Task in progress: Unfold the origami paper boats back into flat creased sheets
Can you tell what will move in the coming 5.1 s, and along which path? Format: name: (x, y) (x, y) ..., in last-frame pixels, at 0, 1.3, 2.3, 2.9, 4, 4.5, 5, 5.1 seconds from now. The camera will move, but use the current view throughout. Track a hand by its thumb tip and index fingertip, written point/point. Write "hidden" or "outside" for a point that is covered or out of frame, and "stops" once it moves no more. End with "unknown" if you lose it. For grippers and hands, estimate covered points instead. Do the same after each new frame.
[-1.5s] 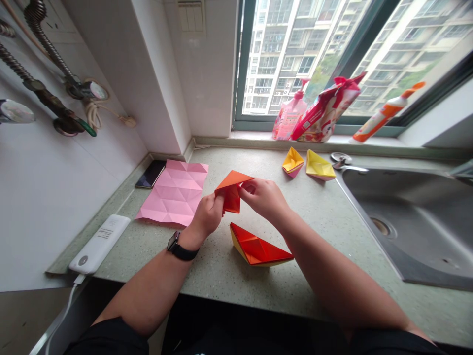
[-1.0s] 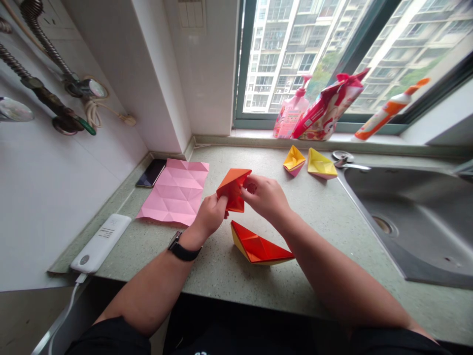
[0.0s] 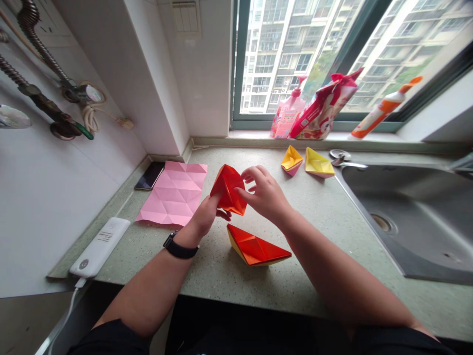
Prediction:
orange origami paper: (230, 190) (233, 208) (232, 205) (241, 182) (252, 217) (252, 220) (257, 216) (257, 216)
left hand: (226, 188)/(236, 196) (225, 190)/(233, 191) (226, 193)/(226, 182) (221, 202)/(232, 202) (234, 207)/(233, 210) (233, 205)/(237, 208) (237, 205)/(239, 207) (238, 204)/(239, 207)
right hand: (238, 189)/(242, 184) (236, 190)/(232, 190) (239, 182)/(243, 188) (259, 162)/(260, 163) (245, 196)/(245, 200) (246, 214)/(247, 216) (257, 204)/(251, 210) (256, 202)/(251, 209)

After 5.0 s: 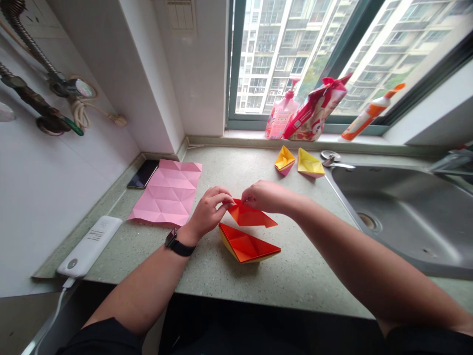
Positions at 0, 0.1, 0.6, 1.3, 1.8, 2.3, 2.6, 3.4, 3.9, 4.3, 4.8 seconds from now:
orange origami paper: (250, 214) (250, 214) (231, 213) (237, 203) (237, 202) (244, 208) (246, 213) (248, 209) (252, 194) (236, 194) (241, 202)
left hand: (230, 203)/(233, 206) (231, 202)/(233, 206) (219, 188)/(218, 190) (223, 191)/(219, 184) (219, 190)/(221, 195) (229, 207)/(231, 211) (231, 212)/(229, 213) (228, 205)/(223, 207) (236, 202)/(236, 195) (228, 194)/(228, 193) (233, 201)/(231, 199)
right hand: (250, 202)/(244, 208) (249, 201)/(245, 208) (239, 210)/(240, 212) (256, 191)/(256, 194) (261, 191)/(257, 192) (271, 204)/(264, 208) (271, 212)/(267, 216) (274, 207)/(276, 210) (277, 200)/(277, 200) (270, 214)/(266, 213) (240, 197)/(237, 202)

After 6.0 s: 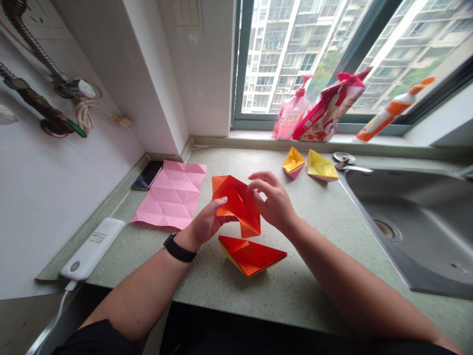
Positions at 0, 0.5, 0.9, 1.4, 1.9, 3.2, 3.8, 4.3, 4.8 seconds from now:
orange origami paper: (238, 202) (250, 212) (239, 201) (246, 201) (246, 202) (235, 210) (241, 195) (244, 202) (243, 197)
left hand: (230, 198)/(240, 196) (244, 217)/(241, 192) (231, 197)/(236, 184) (225, 194)/(232, 196) (227, 195)/(235, 196) unknown
right hand: (252, 191)/(248, 193) (245, 181)/(245, 191) (250, 184)/(252, 194) (274, 168)/(262, 177) (259, 179)/(259, 176) (250, 196)/(242, 187) (260, 179)/(254, 176) (257, 188)/(248, 185) (258, 184)/(256, 175)

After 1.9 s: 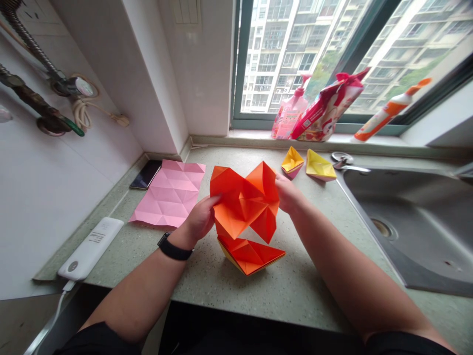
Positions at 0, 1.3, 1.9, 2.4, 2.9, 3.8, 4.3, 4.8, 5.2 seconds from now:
orange origami paper: (245, 201) (234, 210) (240, 194) (243, 201) (242, 196) (229, 204) (232, 194) stops
right hand: (258, 178)/(259, 176) (249, 195)/(241, 186) (259, 178)/(253, 175) (256, 187)/(248, 184) (257, 183)/(255, 175) (274, 167)/(245, 183) (254, 183)/(256, 170) (258, 189)/(258, 177) (239, 209)/(236, 202)

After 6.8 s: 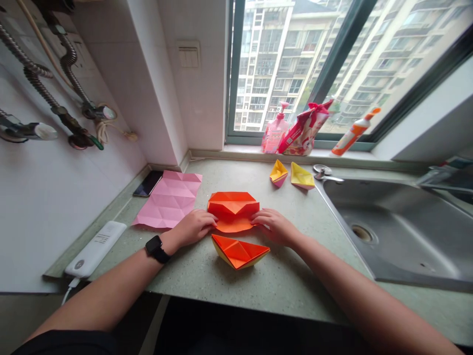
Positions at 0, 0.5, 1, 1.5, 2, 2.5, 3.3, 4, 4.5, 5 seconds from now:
orange origami paper: (233, 211) (232, 214) (231, 215) (240, 197) (257, 178) (243, 175) (247, 167) (247, 165) (238, 169) (228, 177)
left hand: (214, 228)/(216, 232) (230, 198)/(228, 195) (233, 197)/(226, 196) (233, 181)/(228, 183) (232, 172)/(231, 175) (211, 156)/(208, 157) (218, 160)/(207, 160) (231, 166)/(236, 167) (225, 161)/(233, 162) unknown
right hand: (258, 225)/(250, 228) (257, 228)/(249, 231) (256, 228)/(249, 230) (271, 214)/(263, 207) (272, 193)/(271, 171) (253, 172)/(252, 173) (260, 168)/(259, 166) (262, 168)/(259, 168) (247, 192)/(245, 192) (244, 186)/(230, 169)

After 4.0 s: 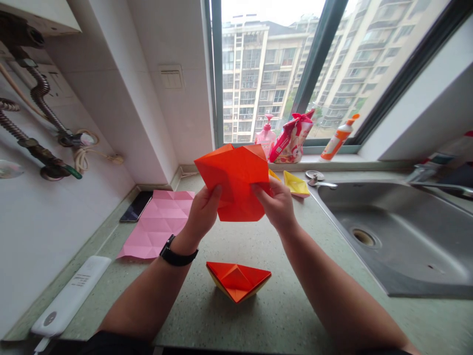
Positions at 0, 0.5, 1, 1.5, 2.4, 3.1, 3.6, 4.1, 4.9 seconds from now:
orange origami paper: (236, 182) (227, 188) (217, 198) (232, 203) (225, 220) (224, 223) (230, 223) stops
right hand: (252, 185)/(249, 185) (239, 214)/(236, 213) (234, 208)/(219, 189) (243, 188)/(225, 199) (224, 219)/(226, 206) (224, 236)/(227, 215) (237, 192)/(235, 193) (231, 186)/(237, 190) (233, 192)/(234, 189)

